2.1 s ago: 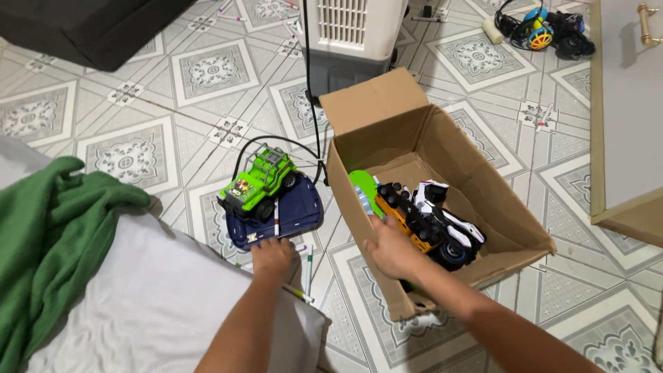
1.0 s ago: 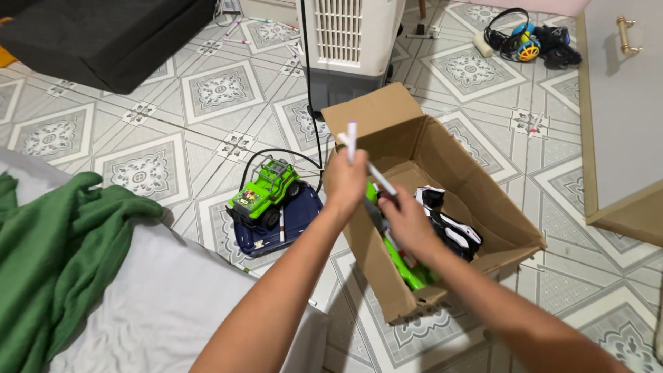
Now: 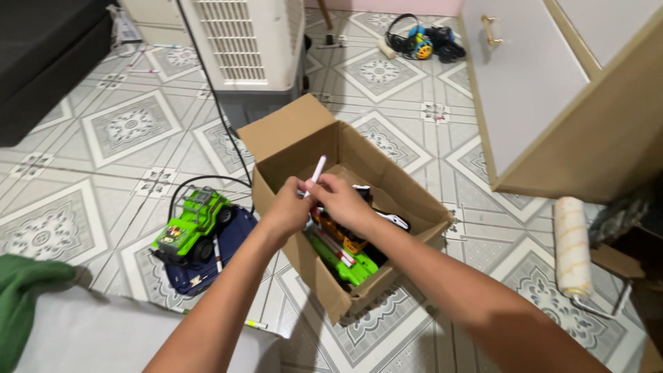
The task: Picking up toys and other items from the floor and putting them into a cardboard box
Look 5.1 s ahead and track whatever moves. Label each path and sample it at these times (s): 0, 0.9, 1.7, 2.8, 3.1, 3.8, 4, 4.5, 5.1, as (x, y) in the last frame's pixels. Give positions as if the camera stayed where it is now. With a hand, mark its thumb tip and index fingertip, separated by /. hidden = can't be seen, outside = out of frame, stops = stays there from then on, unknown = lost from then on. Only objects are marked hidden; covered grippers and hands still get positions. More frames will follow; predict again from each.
bunch of white markers: (314, 180) (327, 255) stops
white marker with yellow band: (261, 326) (261, 326) (250, 324) (288, 174) (299, 211) stops
white marker with dark band: (218, 255) (218, 255) (218, 255) (218, 255) (221, 251) (227, 242) (229, 241) (284, 203) (294, 199)
left hand: (319, 195)/(314, 193) (262, 233)/(258, 210) (242, 301)/(247, 295) (250, 211)/(246, 215) (236, 248)/(223, 245) (226, 269)/(227, 267) (219, 253)/(210, 254) (252, 179)/(258, 181) (189, 236)/(163, 238)
right hand: (305, 184)/(305, 188) (306, 209)/(309, 202) (286, 220)/(287, 216) (323, 183)/(318, 183) (326, 196)/(326, 190) (302, 241)/(295, 210) (302, 250)/(295, 216) (285, 211)/(287, 205) (303, 205)/(316, 188)

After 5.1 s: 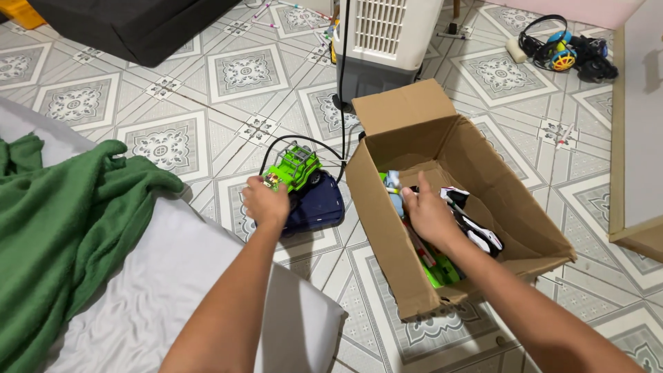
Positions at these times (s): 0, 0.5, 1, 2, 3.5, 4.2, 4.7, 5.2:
cardboard box: (454, 205) (456, 203) (450, 196) (443, 206) (429, 198) (432, 204) stops
green toy jeep: (290, 171) (291, 174) (288, 171) (400, 154) (404, 162) (404, 162) (404, 162) hidden
navy and white drawing board: (306, 205) (306, 205) (306, 205) (306, 205) (295, 218) (333, 79) (422, 148) (391, 167)
left hand: (282, 186)/(260, 180) (296, 205)/(265, 177) (308, 196)/(265, 187) (408, 177)/(381, 153) (264, 231)/(246, 231) (310, 111)/(302, 98) (402, 163)/(407, 162) (386, 181)/(350, 152)
right hand: (405, 190)/(418, 177) (384, 232)/(387, 193) (393, 228)/(386, 191) (390, 254)/(384, 224) (368, 221)/(372, 181) (363, 220)/(371, 192) (403, 213)/(410, 211) (418, 218)/(419, 214)

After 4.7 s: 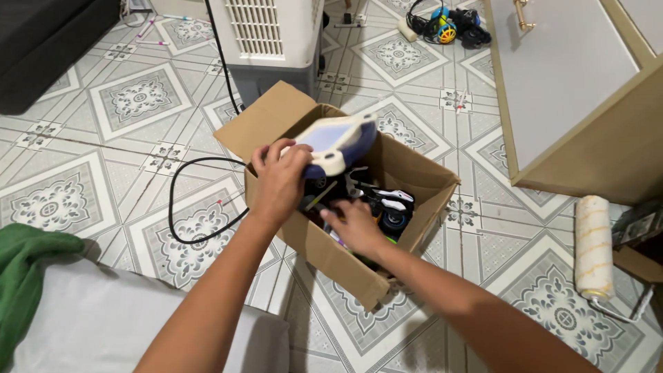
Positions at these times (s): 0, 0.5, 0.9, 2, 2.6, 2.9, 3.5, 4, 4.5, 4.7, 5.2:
cardboard box: (347, 197) (347, 197) (355, 188) (398, 137) (393, 100) (393, 80) (399, 92) (400, 82) stops
navy and white drawing board: (331, 143) (312, 167) (387, 62) stops
black toy tire: hidden hidden hidden (281, 137) (281, 137) (281, 137) (279, 143) (327, 96) (375, 99) (368, 151) (368, 151)
left hand: (305, 165)/(309, 163) (299, 185)/(257, 164) (311, 196)/(278, 175) (350, 155)/(330, 123) (351, 114)/(332, 86) (357, 93)/(344, 73) (296, 146)/(302, 131) (330, 72)/(317, 68) (329, 78)/(321, 88) (327, 137)/(295, 129) (310, 158)/(302, 147)
right hand: (323, 212)/(333, 207) (339, 212)/(342, 207) (411, 175)/(409, 158) (455, 168)/(452, 163) (442, 121)/(426, 89) (433, 96)/(421, 63) (450, 96)/(429, 71) (430, 62)/(425, 47) (380, 77)/(376, 61) (378, 86)/(376, 73) (372, 87)/(372, 85)

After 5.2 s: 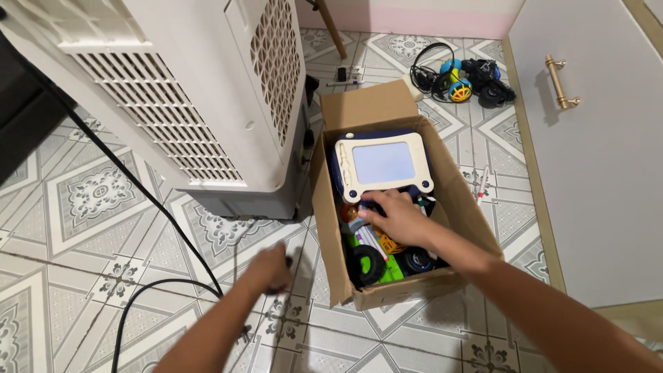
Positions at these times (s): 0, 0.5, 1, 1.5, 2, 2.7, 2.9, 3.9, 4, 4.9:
cardboard box: (402, 205) (402, 205) (402, 205) (402, 205) (395, 205) (368, 176) (354, 173) (312, 152) (314, 142) (311, 141)
black remote control with red buttons: (278, 276) (377, 194) (414, 202) (317, 218) stops
white and gray air cooler: (192, 104) (192, 104) (192, 104) (172, 96) (152, 85) (82, 116) (45, 105) (19, 140) stops
white marker with brown band: hidden hidden hidden hidden (283, 189) (283, 189) hidden hidden hidden (258, 104)
left hand: (290, 278)/(281, 259) (381, 209)/(385, 184) (281, 154)/(266, 114) (268, 148)/(227, 115) (197, 139)/(86, 121) (97, 171)/outside (90, 187)/outside (260, 210)/(246, 207) (269, 209)/(262, 200) (261, 102)/(258, 83)
right hand: (360, 212)/(363, 198) (380, 171)/(366, 169) (424, 172)/(427, 175) (435, 192)/(460, 165) (445, 184)/(452, 174) (419, 161)/(427, 154) (400, 163)/(405, 151) (369, 140)/(371, 130) (367, 131)/(375, 129) (345, 123)/(356, 113)

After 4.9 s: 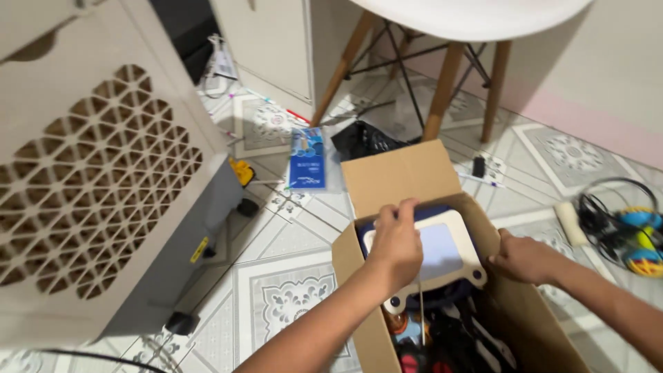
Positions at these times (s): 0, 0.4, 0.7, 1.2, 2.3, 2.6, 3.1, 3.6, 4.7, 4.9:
cardboard box: (440, 275) (431, 257) (441, 256) (440, 250) (463, 243) (454, 260) stops
white marker with brown band: (397, 212) (437, 253) (437, 253) (437, 253) (437, 253) (437, 253) (437, 253) (420, 245) (516, 207) (481, 211)
white marker with purple band: (480, 180) (480, 180) hidden hidden (576, 191) (513, 238) (464, 224) (426, 256) (522, 209) (487, 211)
small toy car: (479, 166) (479, 166) (479, 166) (479, 166) (543, 174) (460, 224) (440, 287) hidden hidden hidden
white marker with green band: (502, 328) (502, 328) (502, 328) (502, 328) (502, 328) (502, 328) (502, 328) (502, 328) (486, 205) (477, 202)
left hand: (413, 233)/(416, 202) (373, 261)/(351, 240) (400, 233)/(387, 231) (411, 216)/(399, 210) (448, 208)/(441, 191) (437, 216)/(451, 221) (423, 288)/(437, 283) (470, 324)/(474, 326) (456, 247)/(456, 248) (475, 233)/(463, 239)
right hand: (488, 259)/(504, 248) (467, 217)/(468, 196) (522, 218)/(517, 219) (465, 185)/(467, 165) (559, 177)/(558, 162) (485, 230)/(478, 220) (457, 229)/(455, 243) (443, 253)/(426, 251) (524, 174)/(497, 193) (470, 188)/(461, 201)

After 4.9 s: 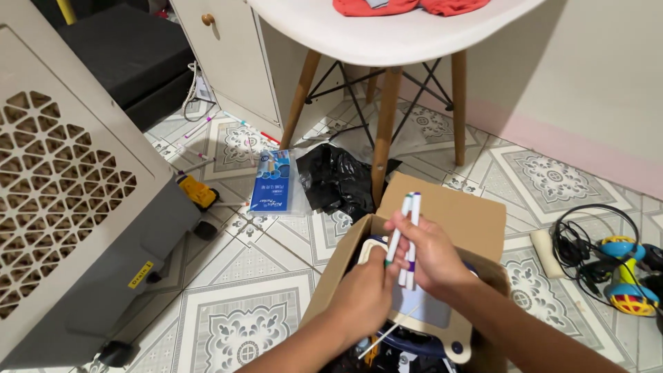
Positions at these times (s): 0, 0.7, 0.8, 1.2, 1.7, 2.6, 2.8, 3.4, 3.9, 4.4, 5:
white marker with brown band: (406, 240) (439, 229) (441, 231) (438, 233) (438, 233) (439, 235) (436, 241) (433, 236) (446, 221) (428, 220) (446, 225)
white marker with purple band: (413, 240) (446, 227) (448, 229) (444, 232) (443, 234) (447, 239) (447, 246) (443, 241) (453, 225) (435, 222) (453, 227)
white marker with green band: (398, 230) (435, 229) (436, 230) (434, 232) (433, 234) (434, 236) (432, 245) (426, 239) (440, 218) (422, 216) (439, 221)
black plastic bag: (335, 178) (335, 178) (335, 178) (333, 190) (293, 268) (460, 364) outside outside outside outside hidden
left hand: (395, 264)/(388, 269) (358, 205)/(374, 182) (358, 209)/(372, 194) (335, 217)/(338, 219) (302, 283)/(302, 277) (433, 362)/(434, 337) outside (420, 283)/(414, 298) (331, 217)/(344, 206) (343, 237)/(348, 204) (347, 214)/(356, 202)
right hand: (394, 216)/(388, 229) (436, 204)/(429, 220) (440, 206)/(431, 224) (434, 211)/(422, 229) (430, 208)/(424, 226) (431, 215)/(424, 227) (418, 244)/(412, 239) (420, 229)/(401, 229) (450, 198)/(430, 196) (435, 194)/(407, 193) (450, 202)/(423, 202)

